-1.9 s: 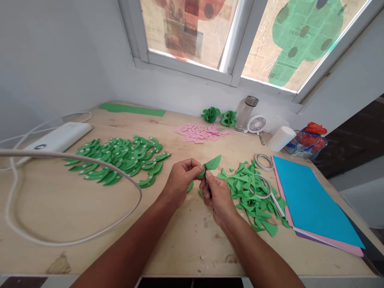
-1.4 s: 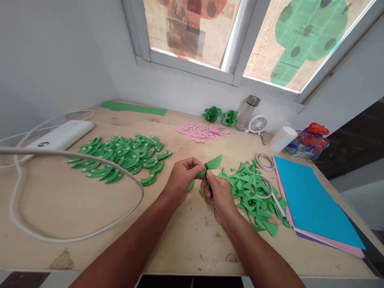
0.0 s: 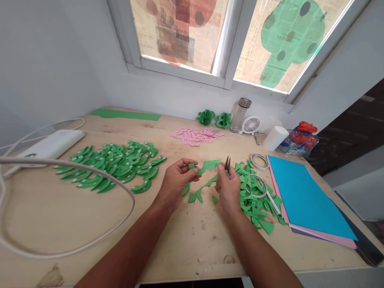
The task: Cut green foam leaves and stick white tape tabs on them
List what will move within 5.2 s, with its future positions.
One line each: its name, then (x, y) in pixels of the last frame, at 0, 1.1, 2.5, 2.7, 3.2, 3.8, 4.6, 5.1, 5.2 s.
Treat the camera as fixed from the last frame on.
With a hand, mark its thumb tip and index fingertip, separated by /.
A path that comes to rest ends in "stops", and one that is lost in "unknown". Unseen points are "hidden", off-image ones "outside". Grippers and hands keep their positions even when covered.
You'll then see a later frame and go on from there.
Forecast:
curved green foam cutout: (208, 166) (200, 160) (201, 157) (203, 159) (203, 162) stops
small black thread snips: (227, 167) (220, 171) (211, 174) (206, 177) (205, 179) (205, 179) (204, 178) stops
left hand: (203, 169)/(197, 165) (207, 172)/(202, 173) (199, 165)/(195, 167) (200, 166)/(196, 168) stops
right hand: (219, 164)/(218, 168) (208, 171)/(212, 175) (214, 167)/(204, 177) (208, 169)/(199, 182) (205, 170)/(199, 185) (204, 171)/(199, 185) stops

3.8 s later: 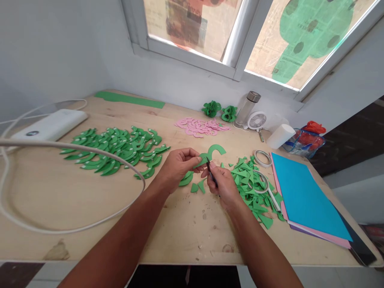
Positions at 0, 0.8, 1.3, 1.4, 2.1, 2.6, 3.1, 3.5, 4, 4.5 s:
curved green foam cutout: (209, 155) (209, 155) (209, 155) (210, 155) (209, 156) (205, 147) stops
small black thread snips: (211, 171) (209, 170) (209, 168) (209, 167) (209, 167) (209, 162) (209, 162) (209, 162) (209, 164) (209, 167)

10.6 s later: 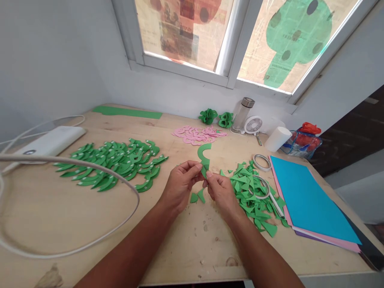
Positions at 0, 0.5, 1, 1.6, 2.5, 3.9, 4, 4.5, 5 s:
curved green foam cutout: (204, 159) (202, 158) (209, 165) (206, 166) (211, 169) (243, 154) (253, 150) (271, 155) (270, 157)
small black thread snips: (206, 178) (206, 176) (222, 170) (220, 172) (233, 164) (262, 162) (276, 161) (299, 169) (296, 169)
left hand: (205, 166)/(200, 170) (203, 165)/(199, 168) (209, 170)/(206, 173) (209, 169)/(204, 174) (213, 176)/(208, 179) (207, 187)/(207, 184) (202, 194)/(205, 190) (198, 196)/(202, 196) (199, 194)/(200, 198)
right hand: (208, 172)/(204, 188) (207, 172)/(204, 188) (211, 172)/(212, 174) (209, 174)/(212, 179) (224, 164)/(220, 166) (255, 157)/(250, 163) (267, 156)/(263, 162) (289, 164)/(285, 173) (285, 164)/(284, 175)

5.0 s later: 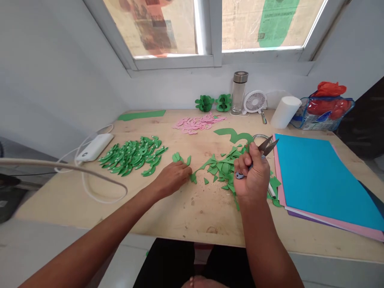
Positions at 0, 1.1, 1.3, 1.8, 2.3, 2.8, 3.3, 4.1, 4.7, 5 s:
curved green foam cutout: (235, 136) (235, 139) (236, 137) (236, 138) (236, 137) (234, 140) (241, 138) (249, 147) (252, 154) (256, 158)
small black thread snips: (266, 147) (265, 149) (265, 148) (264, 148) (264, 147) (262, 149) (267, 148) (279, 160) (289, 170) (293, 177)
green foam offcuts: (193, 177) (200, 180) (204, 176) hidden hidden hidden hidden hidden hidden hidden
left hand: (187, 177)/(189, 180) (193, 181)/(196, 180) (202, 177)/(206, 174) (239, 170)/(246, 164) (207, 178)/(211, 172) (207, 180)/(210, 183) (218, 176)/(220, 177) (223, 168)/(226, 160) (234, 182)/(242, 168) (227, 199)/(227, 182)
right hand: (252, 143)/(252, 155) (251, 144)/(251, 152) (252, 143)/(252, 152) (252, 142)/(252, 152) (251, 143)/(252, 151) (249, 144)/(250, 152) (254, 143)/(254, 152) (265, 154)/(266, 163) (276, 163)/(273, 172) (275, 169)/(275, 177)

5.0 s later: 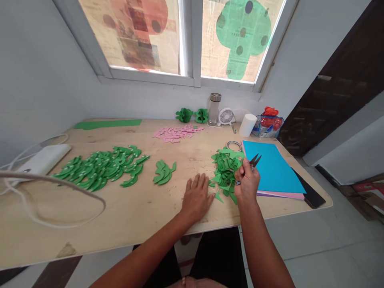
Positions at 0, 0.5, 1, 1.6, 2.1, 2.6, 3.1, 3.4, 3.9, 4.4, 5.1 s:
curved green foam cutout: (232, 154) (229, 159) (226, 165) (224, 170) (204, 173) (176, 181) (166, 193) (160, 197) stops
small black thread snips: (254, 162) (252, 166) (248, 171) (249, 180) (225, 179) (199, 188) (196, 188) (194, 177) (180, 159) (202, 152) (242, 157)
left hand: (213, 192)/(211, 179) (217, 206)/(219, 191) (218, 209)/(220, 194) (224, 207)/(225, 191) (198, 202)/(206, 193) (178, 181)/(178, 177) (170, 185)/(165, 189) (164, 193)/(163, 186) (162, 197)/(160, 184) stops
right hand: (245, 158)/(245, 165) (241, 163)/(243, 170) (237, 170)/(239, 177) (236, 176)/(239, 183) (215, 175)/(219, 183) (188, 186)/(193, 193) (188, 191)/(189, 191) (188, 181)/(189, 177) (181, 162)/(184, 160) (199, 155)/(205, 155) (244, 157)/(247, 156)

